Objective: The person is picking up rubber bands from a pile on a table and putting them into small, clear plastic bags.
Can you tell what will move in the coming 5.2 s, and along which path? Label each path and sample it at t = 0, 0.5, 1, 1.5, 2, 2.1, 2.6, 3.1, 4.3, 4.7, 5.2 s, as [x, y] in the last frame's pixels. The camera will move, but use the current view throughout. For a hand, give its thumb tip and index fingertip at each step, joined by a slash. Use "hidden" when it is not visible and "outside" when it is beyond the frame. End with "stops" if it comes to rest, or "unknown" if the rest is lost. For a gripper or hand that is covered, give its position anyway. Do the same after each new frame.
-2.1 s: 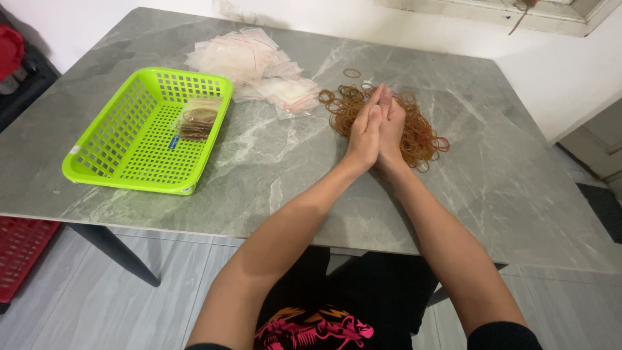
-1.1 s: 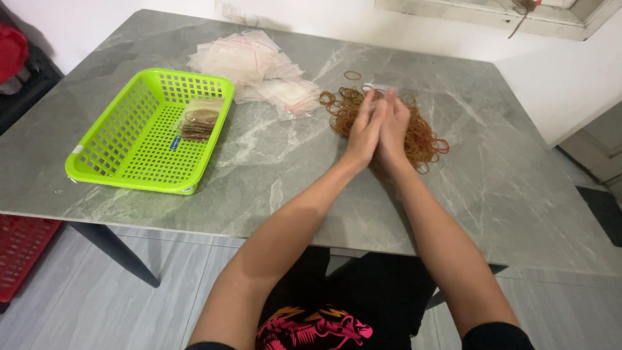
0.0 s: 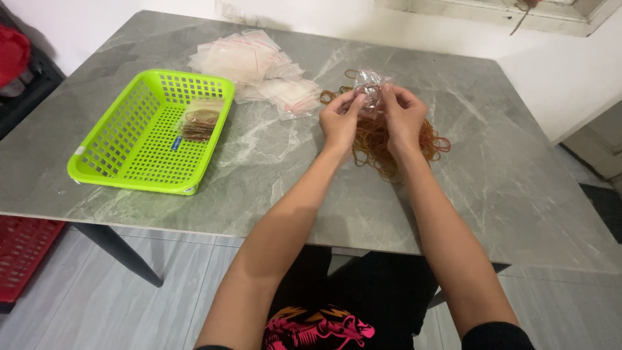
small clear plastic bag with rubber bands: [371, 93] [377, 91] [353, 92] [350, 95] [386, 100] [386, 102] [389, 108] [384, 107] [383, 100] [380, 91] [375, 89]
left hand: [363, 94]/[357, 90] [368, 94]/[360, 92] [345, 84]/[343, 87] [340, 85]/[337, 84] [375, 104]/[369, 99] [377, 105]/[372, 98] [382, 111]/[378, 105] [381, 112]/[375, 107] [388, 109]/[384, 108] [373, 103]/[371, 99] [374, 100]/[368, 101]
right hand: [384, 84]/[382, 88] [392, 82]/[388, 85] [362, 102]/[363, 99] [356, 106]/[359, 99] [397, 80]/[395, 87] [387, 82]/[389, 87] [396, 80]/[394, 86] [394, 79]/[392, 81] [399, 77]/[397, 81] [409, 72]/[394, 77] [393, 81]/[393, 84]

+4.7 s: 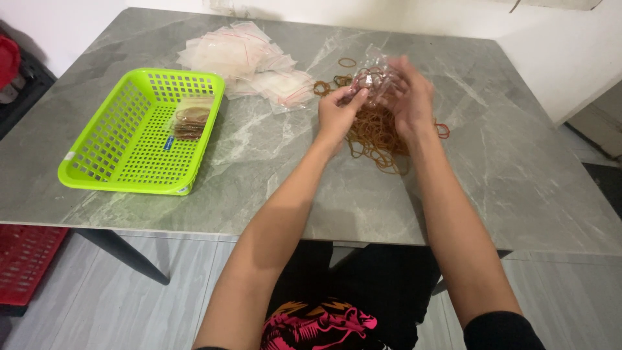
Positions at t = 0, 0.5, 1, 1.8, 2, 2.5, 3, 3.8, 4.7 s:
small clear plastic bag with rubber bands: [373, 79] [368, 77] [366, 89] [362, 104] [363, 102] [359, 98] [339, 104] [217, 46] [194, 102]
left hand: [367, 92]/[365, 88] [367, 89]/[361, 90] [372, 82]/[362, 78] [367, 88]/[366, 88] [365, 87]/[365, 87] [349, 79]/[350, 80] [318, 85]/[329, 89] [212, 44]/[214, 26] [198, 94]/[182, 81]
right hand: [401, 58]/[387, 64] [386, 68]/[386, 71] [373, 72]/[379, 77] [359, 86]/[362, 84] [359, 85]/[362, 83] [367, 79]/[372, 83] [421, 74]/[415, 78] [400, 98]/[401, 95] [398, 97]/[402, 93]

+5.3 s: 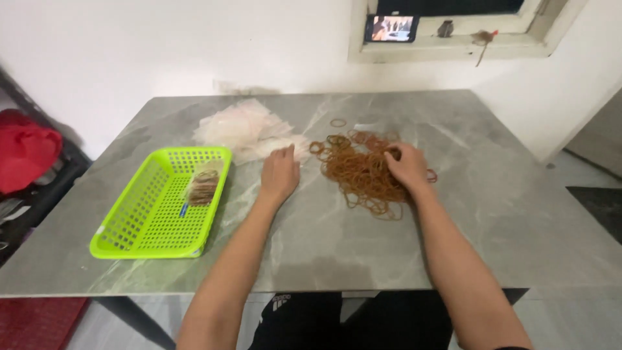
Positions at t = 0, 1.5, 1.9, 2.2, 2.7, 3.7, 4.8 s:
small clear zip bag: hidden [295, 152] [306, 156] [323, 161] [321, 149] [323, 155] [324, 150]
left hand: [297, 162]/[292, 147] [289, 150]/[287, 148] [308, 158]/[307, 158] [318, 164]/[319, 163] [322, 162]/[308, 131] [303, 143]/[306, 147] [308, 145]/[306, 151]
right hand: [388, 151]/[389, 145] [382, 143]/[384, 142] [377, 132]/[379, 130] [332, 158]/[333, 158] [340, 150]/[339, 146] [342, 150]/[341, 147] [341, 151]/[342, 143]

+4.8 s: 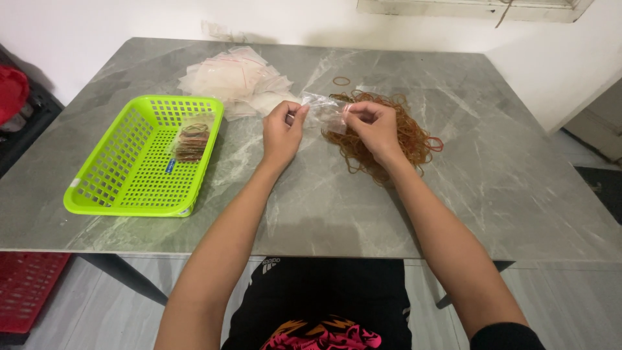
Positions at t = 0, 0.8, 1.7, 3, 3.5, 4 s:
small clear zip bag: [324, 113] [328, 123] [324, 120] [311, 111] stops
left hand: [306, 106]/[303, 113] [338, 147]/[337, 104] [336, 134]/[325, 103] [326, 118]/[309, 92] stops
right hand: [343, 115]/[345, 106] [337, 122]/[335, 112] [343, 116]/[342, 107] [330, 146]/[340, 127] [358, 110]/[354, 105] [368, 107]/[373, 95]

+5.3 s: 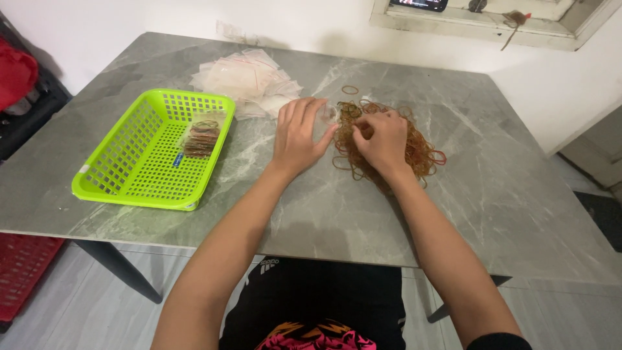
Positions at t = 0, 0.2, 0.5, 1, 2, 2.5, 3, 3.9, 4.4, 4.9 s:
small clear zip bag: [327, 117] [329, 118] [331, 118] [334, 120] [334, 124] [337, 127] [336, 126] [336, 126] [337, 126] [334, 121]
red rubber band: hidden hidden hidden [365, 111] [348, 119] [343, 124] [341, 126] hidden hidden hidden
left hand: [339, 125]/[326, 101] [343, 129]/[328, 101] [345, 132]/[329, 102] [348, 137]/[334, 104] [345, 138]/[332, 108] [349, 141]/[338, 114] [349, 143]/[337, 115] [346, 141]/[337, 114] [348, 144]/[340, 116] [347, 136]/[334, 113]
right hand: [355, 129]/[359, 126] [356, 123]/[356, 125] [356, 120]/[361, 123] [365, 109]/[366, 106] [353, 112]/[352, 106] [347, 115]/[346, 108] [360, 108]/[353, 99] [345, 122]/[345, 107] [350, 124]/[348, 103] [360, 114]/[361, 90]

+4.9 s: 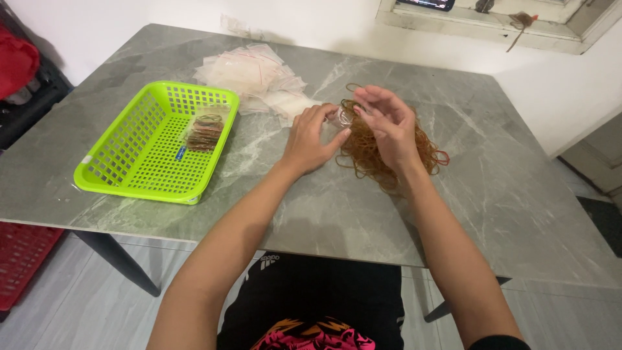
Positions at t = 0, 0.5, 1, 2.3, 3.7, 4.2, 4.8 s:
small clear zip bag: [337, 119] [321, 120] [319, 118] [315, 116] [322, 120] [332, 130] [335, 135]
reddish-brown rubber band: hidden hidden hidden hidden [361, 109] [351, 114] [339, 126]
left hand: [351, 134]/[338, 110] [307, 100]/[335, 104] [340, 113]/[331, 108] [337, 118]/[322, 110] [342, 125]/[328, 116] [352, 141]/[341, 130] [356, 147]/[349, 128]
right hand: [364, 112]/[366, 88] [376, 109]/[376, 85] [361, 129]/[355, 121] [356, 126]/[363, 126] [357, 108]/[363, 106] [346, 115]/[351, 107] [345, 130]/[346, 115]

